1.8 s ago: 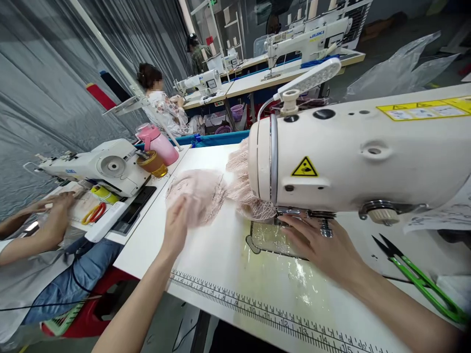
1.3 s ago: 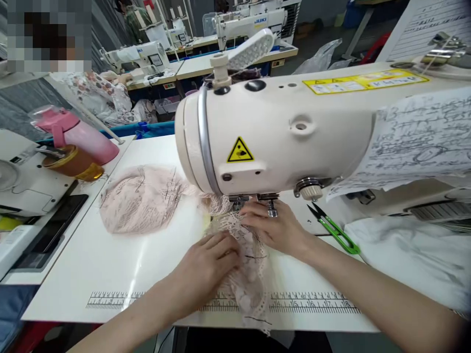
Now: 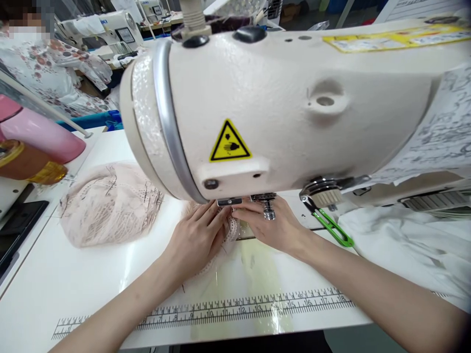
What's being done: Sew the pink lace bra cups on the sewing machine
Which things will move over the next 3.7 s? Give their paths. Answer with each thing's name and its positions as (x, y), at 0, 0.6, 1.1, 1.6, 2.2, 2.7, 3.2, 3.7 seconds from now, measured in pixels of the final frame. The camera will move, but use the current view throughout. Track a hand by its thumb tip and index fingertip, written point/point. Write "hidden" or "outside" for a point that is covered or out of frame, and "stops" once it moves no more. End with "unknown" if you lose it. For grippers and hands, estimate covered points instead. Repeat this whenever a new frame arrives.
pink lace bra cup: (213, 240) (210, 234) (209, 236) (206, 236) (208, 221) (211, 223) (214, 221) (210, 220)
left hand: (224, 226)/(231, 206) (224, 224)/(231, 205) (223, 223)/(230, 203) (204, 313)/(207, 257) (201, 229)/(208, 229) (215, 226)/(224, 219) (208, 227)/(227, 211) (201, 228)/(223, 209)
right hand: (249, 210)/(233, 215) (246, 209)/(233, 213) (246, 208)/(233, 212) (246, 216)/(234, 216) (238, 225)/(232, 229) (240, 222)/(233, 231) (234, 228)/(228, 234) (232, 224)/(225, 232)

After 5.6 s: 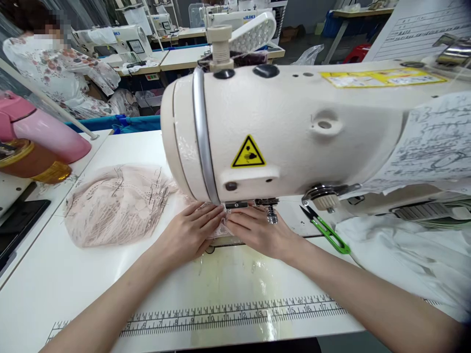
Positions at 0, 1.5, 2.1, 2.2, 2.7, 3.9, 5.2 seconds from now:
pink lace bra cup: (212, 216) (203, 208) (203, 207) (202, 207) (210, 213) (212, 226) (219, 225)
left hand: (214, 230)/(229, 215) (221, 230)/(230, 211) (218, 225)/(227, 221) (217, 224)/(225, 222) (214, 224)/(220, 212) (218, 241)/(228, 214) (225, 238)/(230, 211)

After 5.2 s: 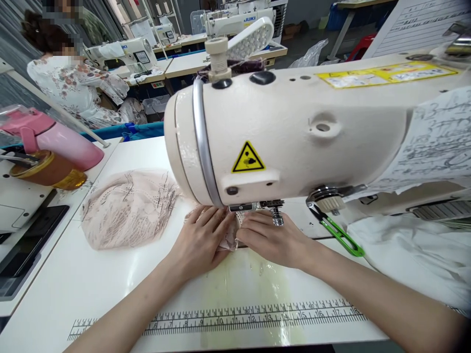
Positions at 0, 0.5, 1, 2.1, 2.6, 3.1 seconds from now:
pink lace bra cup: (224, 227) (224, 222) (219, 220) (208, 213) (207, 209) (205, 209)
left hand: (231, 240)/(236, 213) (231, 238)/(239, 213) (225, 230)/(233, 226) (226, 227)/(236, 214) (228, 227)/(237, 210) (227, 230)/(237, 216)
right hand: (250, 229)/(245, 237) (253, 223)/(250, 227) (247, 226)/(240, 232) unknown

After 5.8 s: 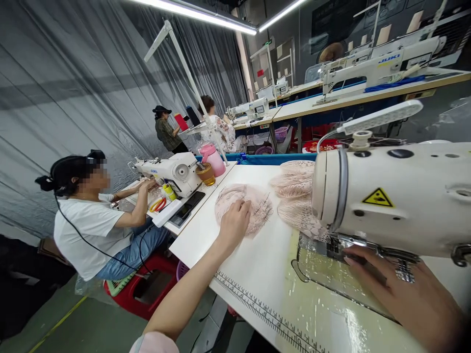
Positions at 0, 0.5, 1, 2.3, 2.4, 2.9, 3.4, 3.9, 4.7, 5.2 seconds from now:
pink lace bra cup: (244, 207) (240, 212) (245, 209) (223, 242) (257, 289) (330, 338) (331, 343) (328, 340) outside (333, 307)
left hand: (248, 211)/(251, 205) (253, 219)/(251, 215) (255, 217)/(256, 220) (225, 206)/(222, 204) (269, 241)/(265, 239) (340, 275)/(337, 279) (332, 298)/(332, 271) (329, 278)/(320, 278) (337, 300)/(318, 299) (339, 283)/(341, 270)

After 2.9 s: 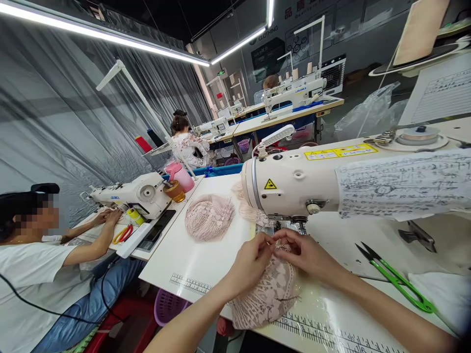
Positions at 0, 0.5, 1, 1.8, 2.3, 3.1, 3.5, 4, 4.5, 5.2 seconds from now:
pink lace bra cup: (265, 289) (267, 292) (265, 291) (254, 300) (271, 276) (264, 261) (264, 259) (264, 256) (261, 240) (257, 238)
left hand: (274, 245)/(274, 250) (273, 265)/(273, 246) (270, 251)/(267, 254) (270, 262)/(264, 269) (278, 253)/(280, 243) (278, 248)/(280, 232) (277, 248)/(280, 233) (278, 248)/(281, 232) (273, 276)/(279, 273) (253, 263)/(263, 260)
right hand: (274, 249)/(272, 243) (275, 249)/(277, 252) (275, 248)/(279, 252) (292, 265)/(289, 260) (296, 240)/(284, 239) (300, 245)/(278, 230) (299, 245)/(279, 232) (293, 238)/(283, 230) (290, 255)/(291, 262) (282, 265)/(287, 267)

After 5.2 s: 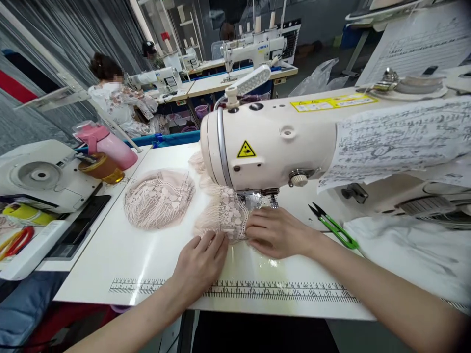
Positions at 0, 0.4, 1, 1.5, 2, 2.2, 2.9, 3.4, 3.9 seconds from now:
left hand: (220, 245)/(230, 238) (227, 233)/(230, 227) (242, 232)/(241, 233) (238, 228)/(235, 236) (236, 229)/(238, 229) (237, 232)/(239, 225) (240, 231)/(244, 221) (238, 227)/(243, 223) (230, 220)/(237, 218)
right hand: (250, 239)/(254, 239) (251, 230)/(252, 233) (248, 234)/(247, 230) (248, 235)/(245, 226) (251, 225)/(247, 229) (252, 224)/(246, 229) (254, 218)/(250, 222) (252, 222)/(245, 227) (247, 222)/(240, 228)

